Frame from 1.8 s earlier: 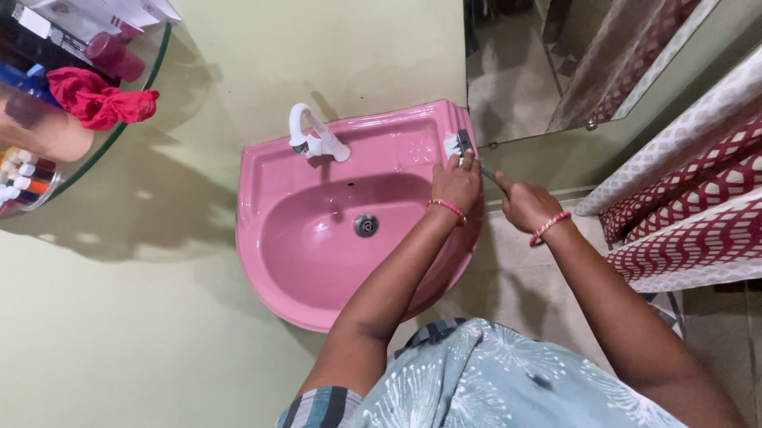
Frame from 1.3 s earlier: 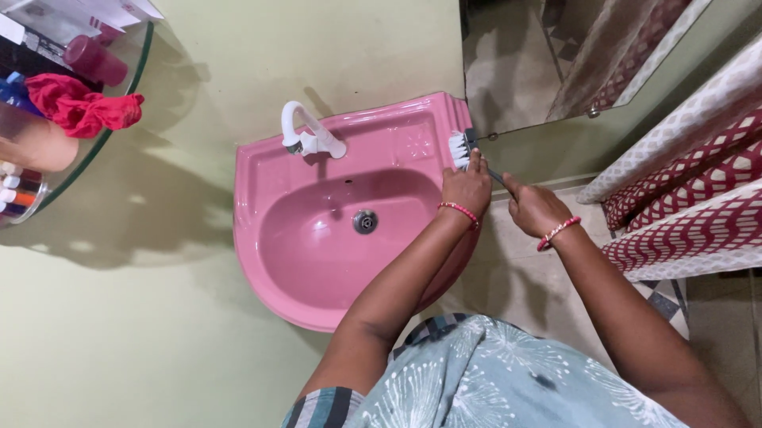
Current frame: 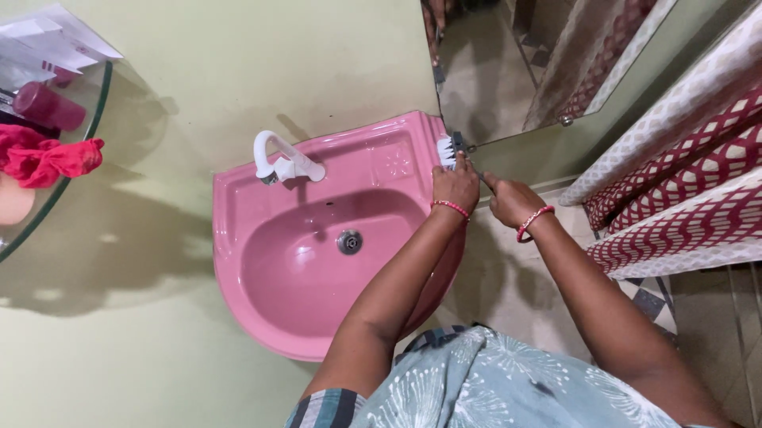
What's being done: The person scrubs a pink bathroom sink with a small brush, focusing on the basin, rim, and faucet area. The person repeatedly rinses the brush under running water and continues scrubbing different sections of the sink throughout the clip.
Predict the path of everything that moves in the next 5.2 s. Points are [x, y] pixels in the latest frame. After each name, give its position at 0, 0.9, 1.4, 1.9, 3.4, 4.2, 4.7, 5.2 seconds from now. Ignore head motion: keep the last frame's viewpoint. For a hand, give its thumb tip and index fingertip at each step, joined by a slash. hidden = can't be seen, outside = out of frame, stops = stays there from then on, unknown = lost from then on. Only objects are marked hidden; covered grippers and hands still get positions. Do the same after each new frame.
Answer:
grey scrub brush with white bristles: [456, 147] [451, 144] [454, 152] [455, 150] [440, 128] [445, 194] [435, 153] [429, 125]
left hand: [466, 178]/[464, 159] [464, 173]/[465, 158] [470, 179]/[467, 174] [469, 180]/[469, 171] [448, 161]/[452, 141] [443, 241]/[453, 206] [441, 191]/[445, 159] [431, 169]/[436, 133]
right hand: [498, 197]/[487, 174] [491, 197]/[480, 172] [498, 201]/[488, 176] [499, 201]/[493, 173] [472, 172]/[466, 153] [464, 252]/[469, 223] [453, 196]/[456, 173] [444, 172]/[448, 146]

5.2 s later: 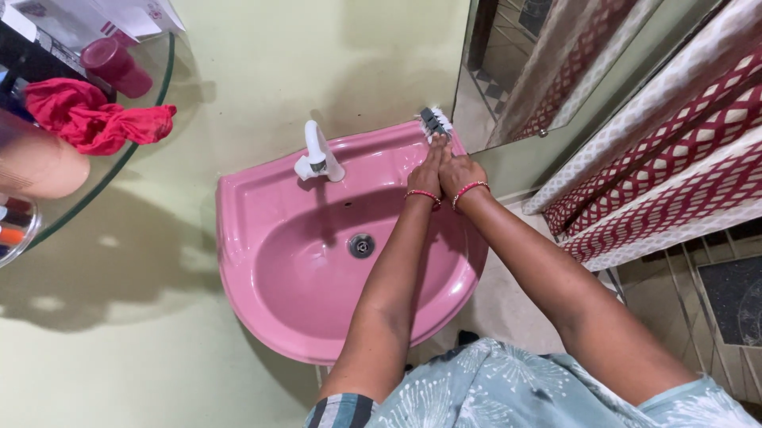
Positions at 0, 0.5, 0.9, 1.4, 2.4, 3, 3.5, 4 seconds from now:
grey scrub brush with white bristles: [435, 126] [447, 176] [439, 155] [435, 148] [435, 143] [436, 150] [450, 202] [423, 147]
left hand: [436, 168]/[442, 134] [448, 216]/[450, 184] [440, 189]/[444, 162] [438, 179]/[442, 154] [441, 172]/[440, 149] [441, 177]/[442, 156] [452, 248]/[457, 212] [439, 185]/[432, 158]
right hand: [452, 170]/[454, 145] [449, 227]/[457, 199] [443, 199]/[449, 171] [441, 192]/[445, 163] [443, 189]/[446, 163] [446, 194]/[449, 168] [474, 252]/[474, 226] [445, 200]/[448, 175]

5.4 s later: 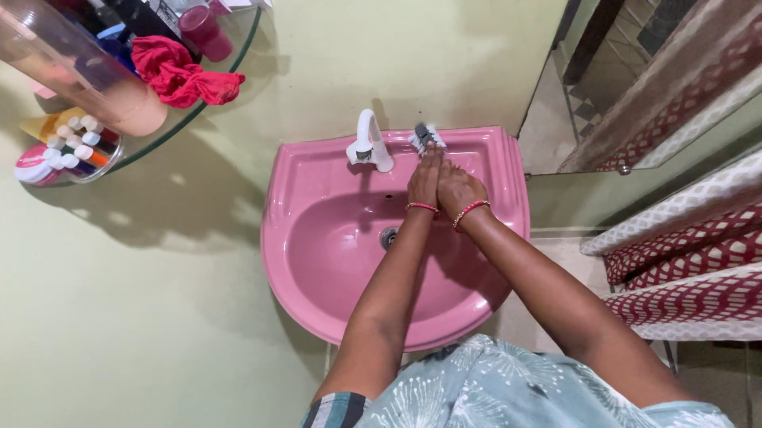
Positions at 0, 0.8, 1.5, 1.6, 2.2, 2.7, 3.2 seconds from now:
grey scrub brush with white bristles: [426, 140] [399, 143] [394, 141] [390, 136] [387, 140] [437, 146] [472, 147]
left hand: [444, 164]/[439, 145] [417, 164]/[410, 139] [433, 166]/[399, 140] [425, 152]/[387, 133] [426, 170]/[389, 139] [462, 179]/[450, 146] [482, 176]/[485, 157]
right hand: [449, 181]/[451, 167] [434, 172]/[427, 157] [441, 157]/[423, 145] [430, 153]/[415, 144] [431, 171]/[413, 148] [472, 184]/[466, 162] [486, 205]/[487, 178]

